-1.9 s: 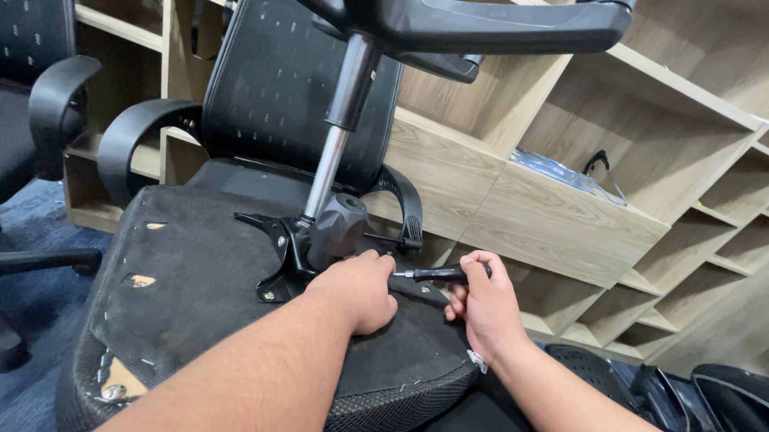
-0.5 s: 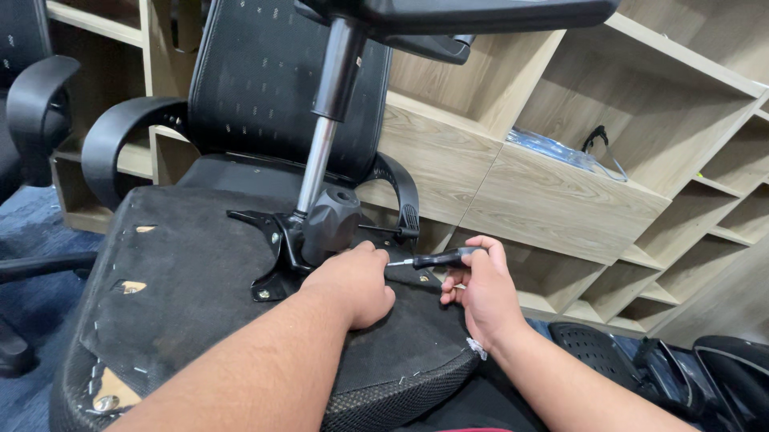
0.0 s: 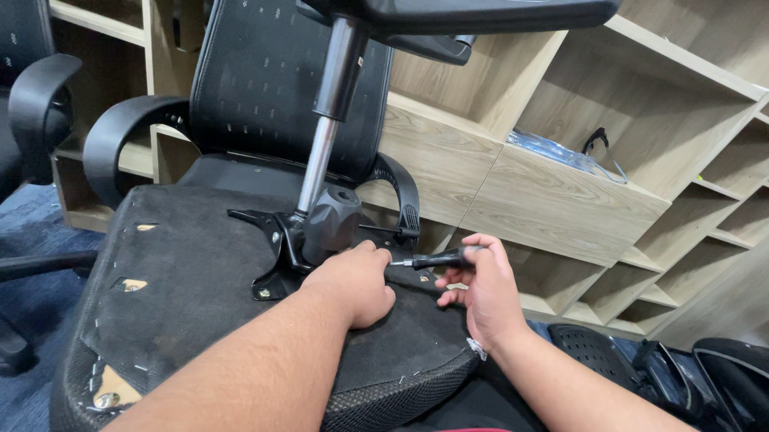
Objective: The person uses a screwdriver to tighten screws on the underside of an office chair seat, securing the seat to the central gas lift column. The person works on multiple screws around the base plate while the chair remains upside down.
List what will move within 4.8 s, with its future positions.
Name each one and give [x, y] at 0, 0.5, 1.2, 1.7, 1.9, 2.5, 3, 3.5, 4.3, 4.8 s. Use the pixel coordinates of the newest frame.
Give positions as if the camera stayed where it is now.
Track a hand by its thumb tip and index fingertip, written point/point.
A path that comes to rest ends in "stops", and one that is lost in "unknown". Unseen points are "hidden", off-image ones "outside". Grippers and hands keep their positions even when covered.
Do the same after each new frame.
left hand: [382, 292]/[382, 261] [382, 290]/[382, 260] [382, 289]/[382, 262] [380, 289]/[381, 267] [380, 290]/[380, 264] [382, 289]/[381, 263] [381, 289]/[385, 263] [382, 289]/[386, 257] [383, 288]/[388, 258] [395, 275]/[407, 253]
right hand: [473, 253]/[467, 246] [465, 239]/[460, 247] [466, 255]/[467, 246] [465, 252]/[469, 243] [465, 239]/[460, 243] [458, 249]/[469, 239] [472, 255]/[471, 243] [474, 246]/[465, 246] [483, 233]/[466, 245] [473, 241]/[468, 240]

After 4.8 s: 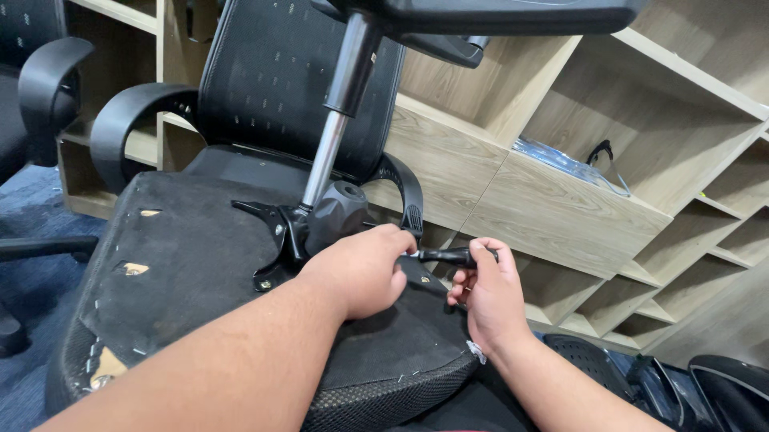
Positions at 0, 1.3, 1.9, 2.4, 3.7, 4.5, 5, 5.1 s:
black-handled screwdriver: [431, 254] [440, 245] [445, 200] [420, 158] [411, 128] stops
left hand: [399, 275]/[411, 254] [368, 226]/[332, 178] [369, 202]/[357, 187] [365, 191]/[363, 189] stops
right hand: [477, 245]/[473, 244] [488, 246]/[481, 244] [509, 195]/[502, 192] [466, 122]/[475, 104] [442, 63]/[447, 68] [429, 65]/[443, 64] [428, 63]/[434, 63] [437, 70]/[440, 52]

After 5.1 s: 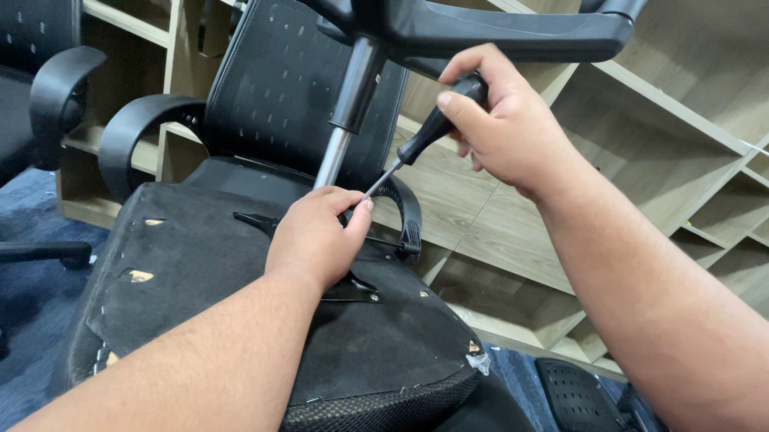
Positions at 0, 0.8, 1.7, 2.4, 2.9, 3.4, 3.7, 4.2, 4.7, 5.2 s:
right hand: [442, 96]/[445, 81] [442, 88]/[447, 101] [470, 111]/[458, 99] [462, 109]/[456, 93] [462, 97]/[450, 91] [450, 93]/[452, 81] [462, 94]/[453, 79] [450, 70]/[451, 85] [452, 69]/[450, 85] [435, 71]/[449, 76]

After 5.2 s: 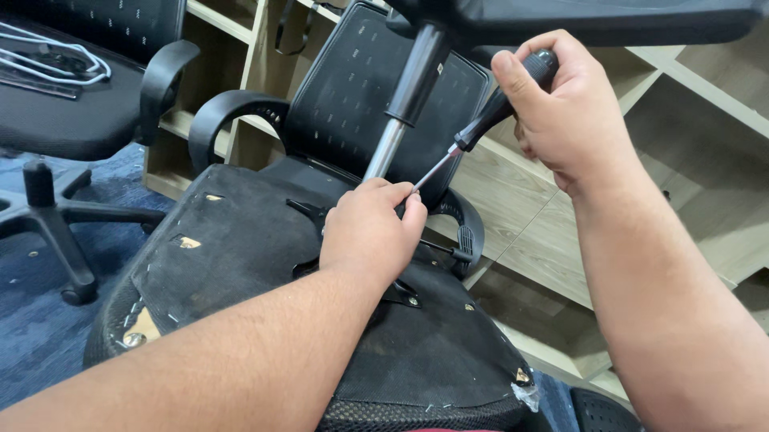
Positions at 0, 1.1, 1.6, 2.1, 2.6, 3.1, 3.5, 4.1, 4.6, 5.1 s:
right hand: [499, 61]/[513, 69] [519, 88]/[509, 71] [507, 91]/[502, 83] [497, 87]/[501, 93] [500, 103]/[502, 99] [497, 99]/[507, 85] [488, 93]/[498, 85] [513, 107]/[514, 81] [513, 104]/[512, 85] [503, 89]/[503, 93]

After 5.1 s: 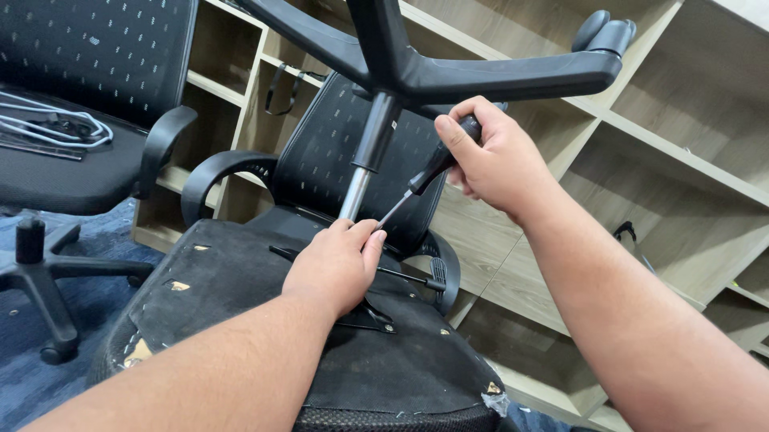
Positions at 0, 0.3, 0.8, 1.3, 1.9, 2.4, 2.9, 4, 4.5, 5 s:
right hand: [446, 131]/[448, 134] [455, 136]/[448, 126] [448, 138]/[449, 131] [439, 134]/[448, 130] [451, 152]/[452, 139] [454, 155]/[454, 152] [451, 149]/[450, 135] [443, 138]/[444, 148] [447, 140]/[446, 143] [442, 140]/[442, 128]

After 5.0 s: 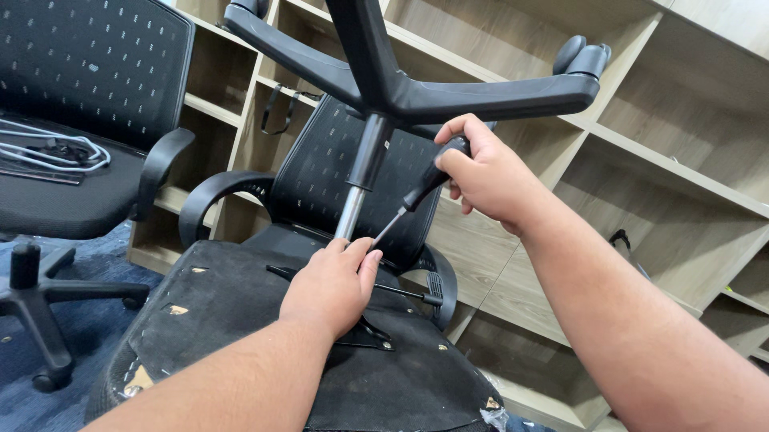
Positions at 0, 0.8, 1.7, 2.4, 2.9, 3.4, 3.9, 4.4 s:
right hand: [436, 156]/[436, 145] [444, 163]/[440, 152] [433, 162]/[440, 155] [432, 161]/[438, 158] [436, 168]/[446, 160] [436, 162]/[435, 141] [438, 160]/[441, 138] [447, 165]/[443, 148]

